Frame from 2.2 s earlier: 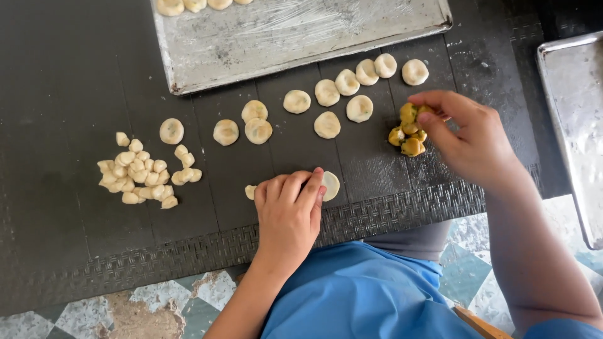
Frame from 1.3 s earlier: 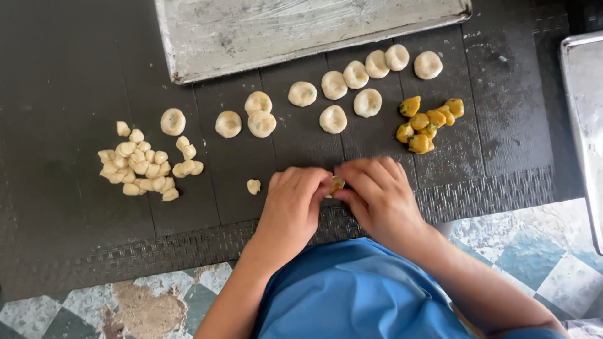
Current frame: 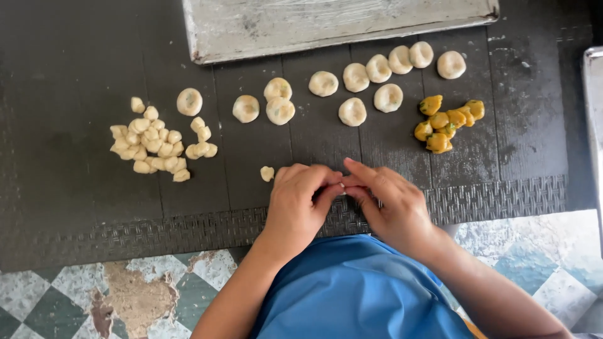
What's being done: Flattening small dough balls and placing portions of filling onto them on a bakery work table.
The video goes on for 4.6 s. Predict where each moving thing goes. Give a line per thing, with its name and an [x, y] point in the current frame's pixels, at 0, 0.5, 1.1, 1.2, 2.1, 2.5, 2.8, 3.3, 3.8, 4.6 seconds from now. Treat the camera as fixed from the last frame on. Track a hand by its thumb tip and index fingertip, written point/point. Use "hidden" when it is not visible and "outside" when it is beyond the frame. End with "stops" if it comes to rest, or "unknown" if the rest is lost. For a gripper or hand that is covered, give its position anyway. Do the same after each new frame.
pale dough piece: [342, 187] [340, 186] [337, 185] [328, 144] [315, 116] stops
pale dough piece: [267, 173] [267, 173] [281, 176] [287, 177] [336, 178] [338, 178] [335, 181] [336, 195] [339, 180] [338, 185]
yellow filling portion: [431, 105] [431, 105] [431, 105] [431, 105] [431, 105] [360, 157] [353, 172] [341, 201] hidden hidden
left hand: [344, 186]/[338, 182] [335, 200]/[329, 186] [284, 182]/[285, 171] [288, 185]/[286, 174] [340, 218]/[340, 179] [333, 181]/[332, 174] [331, 178]/[329, 179] [330, 195]/[335, 185] [349, 193]/[339, 170] [331, 192]/[325, 179]
right hand: [345, 188]/[344, 164] [339, 191]/[334, 160] [340, 188]/[339, 183] [330, 162]/[327, 154] [389, 142]/[383, 121] [358, 164]/[362, 160] [347, 195]/[341, 190] [331, 209]/[330, 183] [347, 172]/[340, 168] [333, 186]/[333, 157]

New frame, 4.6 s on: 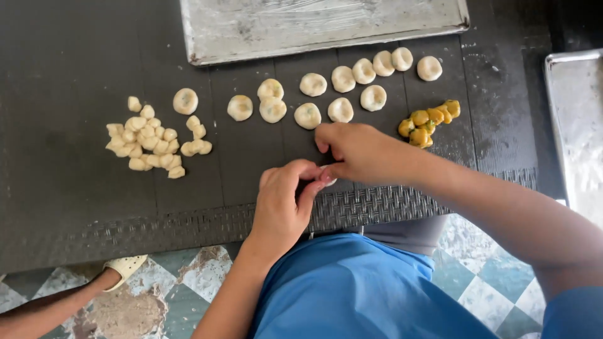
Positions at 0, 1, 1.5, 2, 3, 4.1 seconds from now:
pale dough piece: [328, 176] [400, 89] stops
pale dough piece: [204, 147] [239, 148] [326, 163] [329, 167] [327, 173] [329, 177]
pale dough piece: [188, 149] [227, 151] [248, 147] stops
left hand: [322, 182]/[316, 170] [237, 156]/[236, 142] [280, 170]/[288, 145] [338, 214]/[333, 166] [328, 179]/[326, 166] [329, 175]/[325, 155]
right hand: [323, 178]/[323, 151] [377, 116]/[384, 106] [328, 163]/[324, 149] [408, 144]/[413, 115] [327, 175]/[329, 163] [336, 176]/[333, 154]

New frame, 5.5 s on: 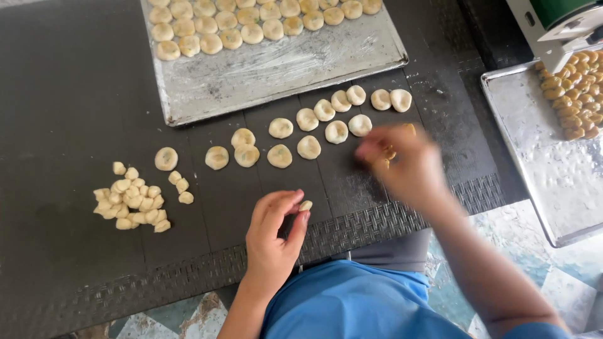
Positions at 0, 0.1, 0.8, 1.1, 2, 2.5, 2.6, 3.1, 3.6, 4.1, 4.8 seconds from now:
pale dough piece: [305, 205] [310, 204] [310, 206] [308, 208] [309, 217] [303, 208] [298, 207] [297, 210] [300, 219] [297, 221] [415, 120]
pale dough piece: [186, 198] [186, 198] [186, 198] [186, 198] [186, 198] [186, 198] [186, 198] [186, 198] [186, 198] [177, 195] [300, 201]
yellow filling portion: [410, 129] [410, 129] [410, 130] [428, 131] hidden hidden hidden hidden hidden hidden hidden
left hand: [302, 213]/[301, 196] [305, 212]/[300, 190] [325, 251]/[315, 208] [304, 208]/[299, 197] [301, 219]/[304, 212] [309, 217]/[302, 194] [301, 214]/[296, 197] [295, 211]/[282, 187] [303, 227]/[284, 200] [186, 197]/[175, 192] [295, 208]/[295, 189]
right hand: [364, 150]/[367, 141] [310, 211]/[313, 197] [422, 145]/[408, 116] [433, 137]/[430, 121] [314, 221]/[307, 204] [306, 201]/[305, 201] [306, 198]/[300, 206] [302, 210]/[287, 194] [300, 216]/[291, 194] [287, 224]/[294, 212] [304, 202]/[300, 197]

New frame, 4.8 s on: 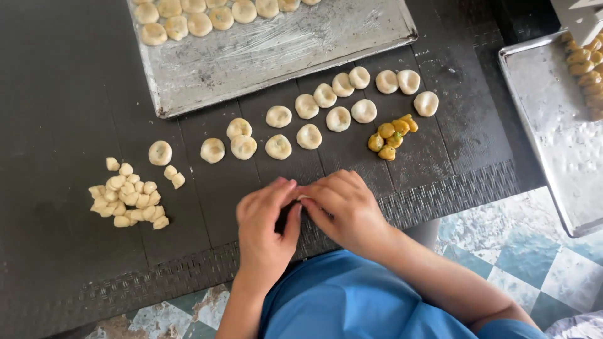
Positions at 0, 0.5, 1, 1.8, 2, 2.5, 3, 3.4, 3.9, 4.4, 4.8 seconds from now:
pale dough piece: [301, 197] [311, 200] [309, 200] [309, 199] [308, 203] [309, 206] [303, 209] [299, 201] [298, 200] [300, 206] [363, 146]
yellow filling portion: [410, 122] [410, 122] [432, 123] [309, 204] [316, 199] [317, 208] hidden hidden hidden hidden hidden
left hand: [295, 204]/[294, 185] [317, 231]/[307, 196] [314, 233]/[315, 208] [304, 200]/[301, 200] [310, 213]/[305, 207] [300, 219]/[301, 198] [304, 208]/[296, 196] [299, 200]/[294, 192] [281, 210]/[287, 201] [203, 198]/[204, 188] [186, 181]/[181, 176]
right hand: [304, 199]/[300, 193] [329, 202]/[319, 175] [436, 133]/[436, 112] [309, 224]/[307, 215] [312, 204]/[307, 181] [319, 208]/[314, 192] [311, 223]/[304, 198] [304, 205]/[295, 188] [300, 202]/[297, 177] [298, 215]/[295, 194] [372, 169]/[368, 171]

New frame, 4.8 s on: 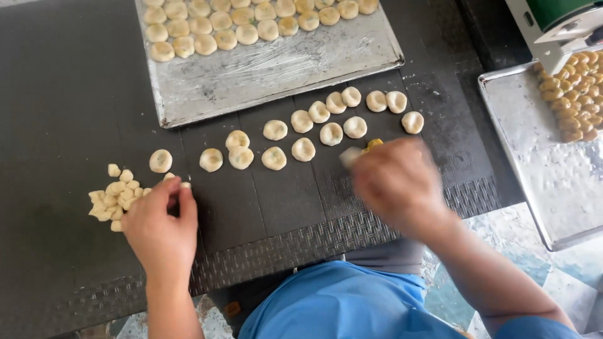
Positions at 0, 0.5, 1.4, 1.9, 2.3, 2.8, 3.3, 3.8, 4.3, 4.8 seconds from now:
pale dough piece: [351, 157] [379, 125] stops
pale dough piece: [185, 186] [286, 206] [295, 208] [295, 207] [296, 217] [298, 203] [297, 209] [301, 212] [300, 221] [413, 144]
pale dough piece: [170, 176] [170, 176] [170, 176] [170, 176] [170, 176] [170, 176] [170, 176] [170, 176] [171, 175] [311, 206]
yellow filling portion: [406, 156] [406, 156] [400, 155] [295, 206] hidden hidden hidden hidden hidden hidden
left hand: [184, 189]/[179, 183] [271, 217]/[282, 200] [288, 205]/[284, 197] [289, 212]/[286, 216] [293, 222]/[295, 210] [306, 215]/[289, 190] [295, 209]/[291, 201] [258, 209]/[259, 199] [170, 179]/[169, 175] [306, 214]/[307, 208]
right hand: [360, 179]/[356, 181] [292, 209]/[289, 205] [398, 161]/[405, 152] [294, 209]/[294, 189] [290, 225]/[288, 205] [299, 195]/[300, 193] [301, 205]/[290, 197] [298, 219]/[300, 184] [299, 219]/[303, 213] [350, 203]/[348, 181]

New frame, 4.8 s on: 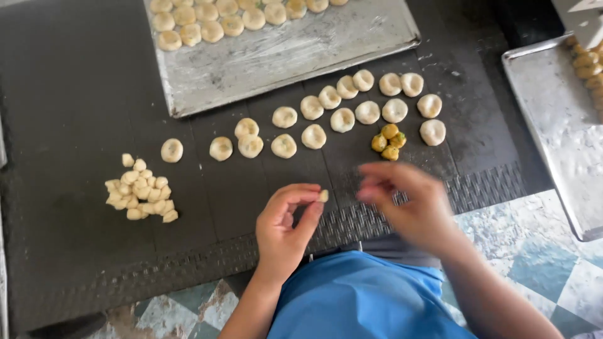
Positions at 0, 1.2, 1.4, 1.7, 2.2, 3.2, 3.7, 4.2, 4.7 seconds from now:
pale dough piece: [323, 196] [311, 190] [311, 190] [311, 190] [312, 191] [308, 195] [304, 206] [305, 196] [307, 200]
yellow filling portion: [399, 140] [400, 146] [397, 147] [420, 139] [326, 189] [310, 197] hidden hidden hidden
yellow filling portion: [390, 153] [390, 153] [390, 154] [409, 149] [405, 154] stops
left hand: [318, 204]/[319, 198] [308, 217]/[305, 198] [306, 217]/[307, 199] [302, 218]/[303, 202] [308, 195]/[306, 192] [300, 211]/[291, 183] [306, 208]/[301, 202] [307, 201]/[293, 180] [192, 209]/[191, 211]
right hand: [364, 194]/[362, 171] [401, 159]/[405, 143] [403, 145]/[387, 134] [419, 149]/[405, 135] [324, 201]/[321, 180] [314, 197]/[309, 182] [308, 203]/[305, 195] [298, 191]/[300, 172] [305, 205]/[297, 181]

